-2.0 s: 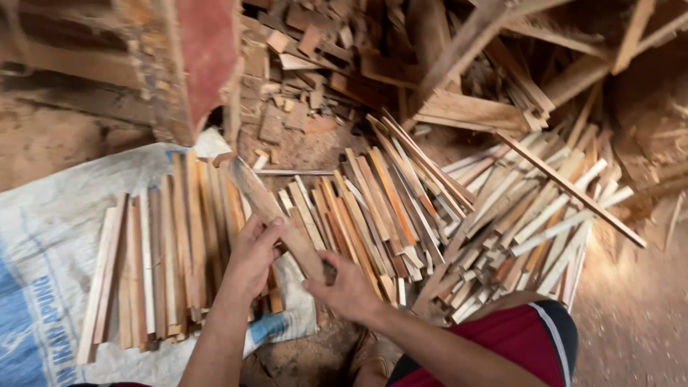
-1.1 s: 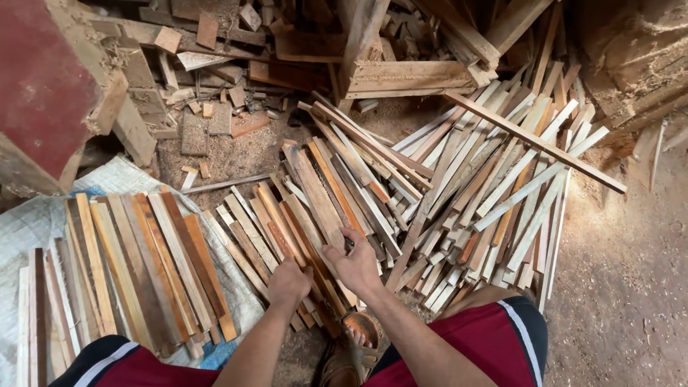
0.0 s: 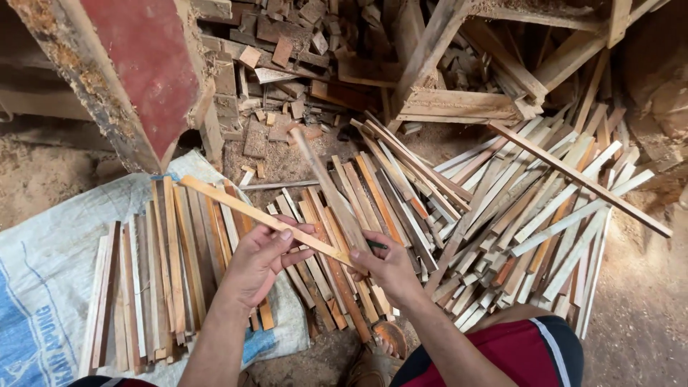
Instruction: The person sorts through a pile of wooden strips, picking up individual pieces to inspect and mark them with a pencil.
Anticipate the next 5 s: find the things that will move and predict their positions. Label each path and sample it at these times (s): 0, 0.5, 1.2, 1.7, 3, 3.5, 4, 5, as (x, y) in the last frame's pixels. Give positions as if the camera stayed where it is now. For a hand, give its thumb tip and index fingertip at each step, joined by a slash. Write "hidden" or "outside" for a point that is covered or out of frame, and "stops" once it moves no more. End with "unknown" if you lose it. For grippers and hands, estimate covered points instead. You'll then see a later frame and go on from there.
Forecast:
wide wooden marking template with end block: (331, 193) (336, 186) (264, 245) (261, 261) (256, 262) (227, 260) (210, 268) (140, 265)
dark green pencil: (376, 245) (381, 247) hidden hidden (400, 272) (386, 259) (327, 275) (257, 263)
yellow-orange wooden strip: (271, 223) (255, 240) (265, 239) (261, 245) (264, 248) (243, 249) (263, 225) (217, 243)
left hand: (289, 233)/(293, 222) (293, 252)/(291, 236) (318, 277)/(318, 247) (312, 283)/(308, 258) (303, 278)/(311, 250) (282, 268)/(283, 245) (242, 268)/(233, 239) (157, 253)/(157, 241)
right hand: (350, 253)/(357, 235) (350, 270)/(369, 235) (335, 289)/(337, 256) (342, 298)/(338, 265) (379, 265)/(368, 274) (376, 256)/(366, 255) (305, 275)/(297, 278) (246, 260)/(241, 252)

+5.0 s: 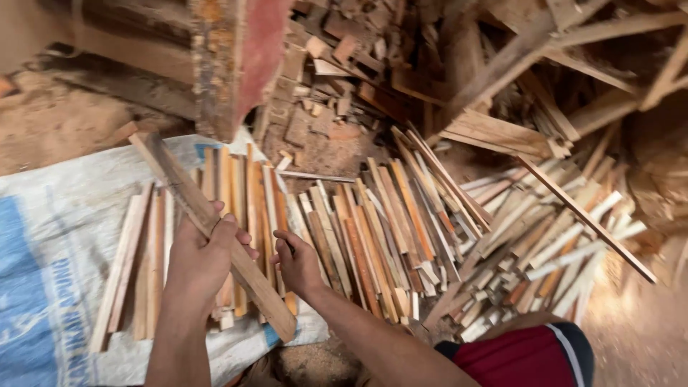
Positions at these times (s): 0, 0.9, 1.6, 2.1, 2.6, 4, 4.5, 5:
wide wooden marking template with end block: (212, 228) (346, 247) (362, 252) (351, 237) (412, 191) (333, 244) (329, 252) (318, 245)
dark green pencil: (289, 247) hidden (420, 260) hidden hidden (411, 260) (422, 272) (411, 270)
pale white wooden strip: hidden (393, 219) (348, 202) (317, 223) (312, 217) (341, 225) (334, 232) (328, 229)
left hand: (226, 219)/(221, 208) (352, 229)/(346, 229) (374, 231)/(375, 229) (369, 241)/(370, 225) (363, 244)/(360, 228) (392, 269)/(394, 241) (393, 276)/(375, 254) (381, 271)/(383, 247)
right hand: (280, 242)/(274, 234) (388, 254)/(397, 229) (404, 267)/(403, 244) (368, 294)/(372, 268) (412, 254)/(408, 241) (385, 284)/(395, 261) (418, 266)/(395, 252) (404, 264)/(395, 282)

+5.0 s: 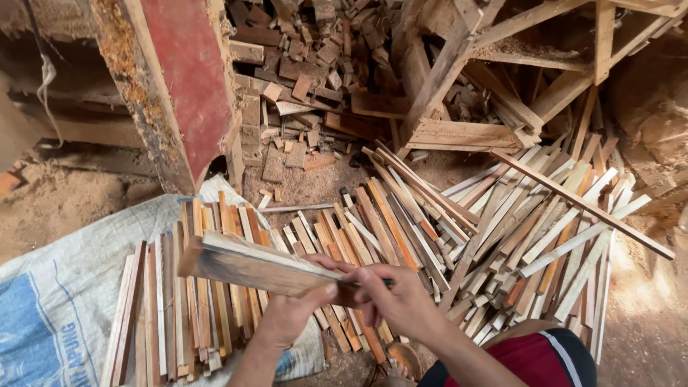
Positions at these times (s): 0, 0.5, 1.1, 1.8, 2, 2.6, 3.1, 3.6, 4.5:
wide wooden marking template with end block: (269, 273) (273, 267) (295, 282) (168, 286) (173, 288) (194, 271) (305, 261) (345, 258) (327, 242)
dark green pencil: (371, 283) (400, 269) (383, 285) (260, 294) (233, 292) (234, 282) hidden hidden hidden
pale white wooden strip: (274, 256) (284, 252) (318, 266) (230, 274) (200, 269) (147, 308) stops
pinkish-tan flat wooden strip: hidden hidden hidden hidden hidden (386, 227) (386, 227) (389, 229) (303, 229)
left hand: (338, 288)/(337, 265) (319, 283)/(321, 246) (312, 296)/(323, 244) (175, 281)/(176, 284) (206, 279)/(184, 281) (196, 259)/(193, 265) (301, 263)/(305, 259) (345, 257)/(342, 249) (329, 242)/(332, 235)
right hand: (362, 278)/(357, 297) (390, 274)/(379, 254) (361, 291)/(362, 307) (245, 300)/(244, 310) (220, 301)/(222, 308) (226, 288)/(222, 300) (362, 269)/(365, 273) (398, 271)/(407, 263) (367, 305)/(369, 278)

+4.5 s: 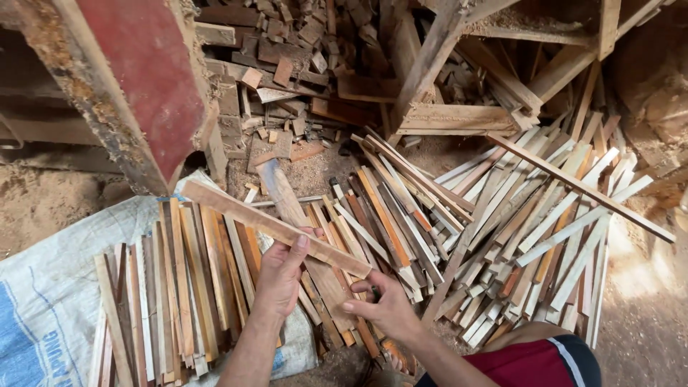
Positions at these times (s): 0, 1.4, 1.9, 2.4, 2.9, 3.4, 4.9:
wide wooden marking template with end block: (304, 242) (338, 220) (318, 234) (285, 263) (273, 264) (284, 271) (278, 267)
dark green pencil: hidden (376, 301) hidden hidden hidden (394, 274) (320, 262)
pinkish-tan flat wooden strip: (277, 229) (256, 245) (271, 241) (288, 245) (278, 247) (289, 255) (288, 246)
left hand: (302, 243)/(308, 236) (236, 238)/(249, 225) (309, 277)/(313, 257) (322, 292)/(320, 253) (312, 286)/(311, 254) (326, 287)/(324, 257) (358, 313)/(354, 277)
right hand: (346, 307)/(350, 277) (356, 301)/(361, 306) (349, 307)/(359, 273) (347, 324)/(345, 289) (348, 317)/(345, 289) (427, 251)/(381, 254) (305, 262)/(286, 251)

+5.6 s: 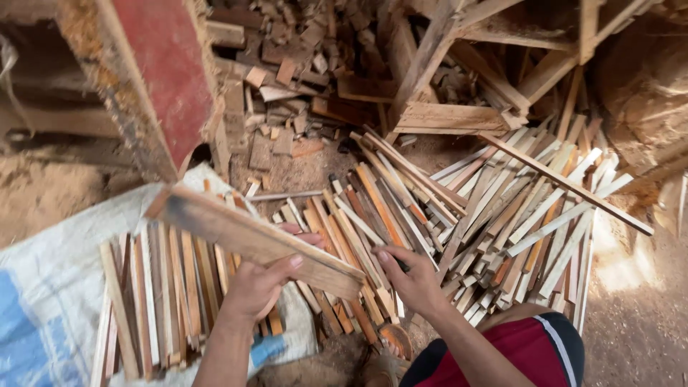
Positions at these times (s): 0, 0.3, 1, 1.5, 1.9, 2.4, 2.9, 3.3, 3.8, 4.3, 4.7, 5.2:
wide wooden marking template with end block: (256, 242) (275, 255) (158, 283) (169, 266) (171, 261) (261, 253) (289, 238) (295, 241) (302, 243) (322, 246) (342, 220) (335, 235)
dark green pencil: (396, 261) (355, 278) (246, 278) (218, 285) (220, 287) (340, 261) (353, 259) (365, 257) (382, 254) (379, 258) (377, 261) (373, 266)
pinkish-tan flat wooden strip: (267, 229) (279, 228) (223, 251) (207, 248) (203, 258) (183, 270) stops
reddish-orange wooden strip: hidden hidden (334, 283) (334, 283) (334, 283) (334, 283) (347, 282) (342, 278) (360, 233) (330, 256) (333, 258) (296, 237)
light tan wooden strip: hidden hidden (179, 259) (182, 247) (149, 264) (131, 301) stops
left hand: (301, 262)/(299, 225) (298, 272)/(303, 237) (168, 281)/(158, 276) (192, 280)/(174, 282) (185, 279)/(169, 278) (261, 249)/(266, 244) (292, 238)/(294, 236) (298, 238)/(303, 237) (313, 242)/(307, 236) (331, 265)/(324, 254) (331, 259)/(336, 252) (293, 232)/(306, 229)
right hand: (383, 255)/(373, 250) (334, 283)/(328, 285) (233, 282)/(245, 287) (220, 290)/(212, 284) (215, 297)/(205, 280) (332, 264)/(335, 249) (348, 297)/(355, 295) (366, 301)/(352, 296) (371, 260)/(366, 256) (352, 276)/(349, 272) (352, 276)/(362, 249) (351, 279)/(354, 255)

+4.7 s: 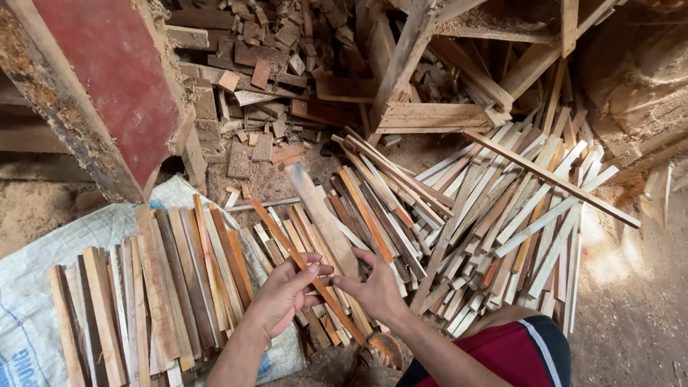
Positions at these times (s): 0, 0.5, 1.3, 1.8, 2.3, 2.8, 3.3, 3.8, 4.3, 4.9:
wide wooden marking template with end block: (325, 226) (317, 241) (283, 243) (260, 261) (258, 262) (271, 270) (259, 270) (212, 266) (254, 275) (274, 276)
dark green pencil: (361, 268) (358, 272) (346, 256) (339, 268) (339, 268) (298, 253) (300, 254) (390, 264) (291, 255) (346, 292)
reddish-orange wooden strip: (308, 272) (268, 251) (272, 258) (261, 247) (260, 249) (273, 251) (265, 249) (214, 255) (258, 255) (277, 264)
left hand: (313, 268)/(318, 260) (270, 242)/(286, 237) (311, 280)/(317, 255) (315, 285)/(315, 255) (312, 282)/(311, 256) (327, 297)/(327, 274) (329, 290)/(331, 268) (272, 275)/(271, 241) (309, 291)/(314, 273) (305, 299)/(305, 252)
right hand: (336, 284)/(346, 255) (334, 288)/(338, 262) (329, 293)/(335, 256) (324, 303)/(323, 271) (317, 313)/(321, 266) (286, 257)/(269, 244) (283, 259)/(267, 252) (376, 263)/(364, 262) (275, 258)/(258, 253) (327, 299)/(324, 298)

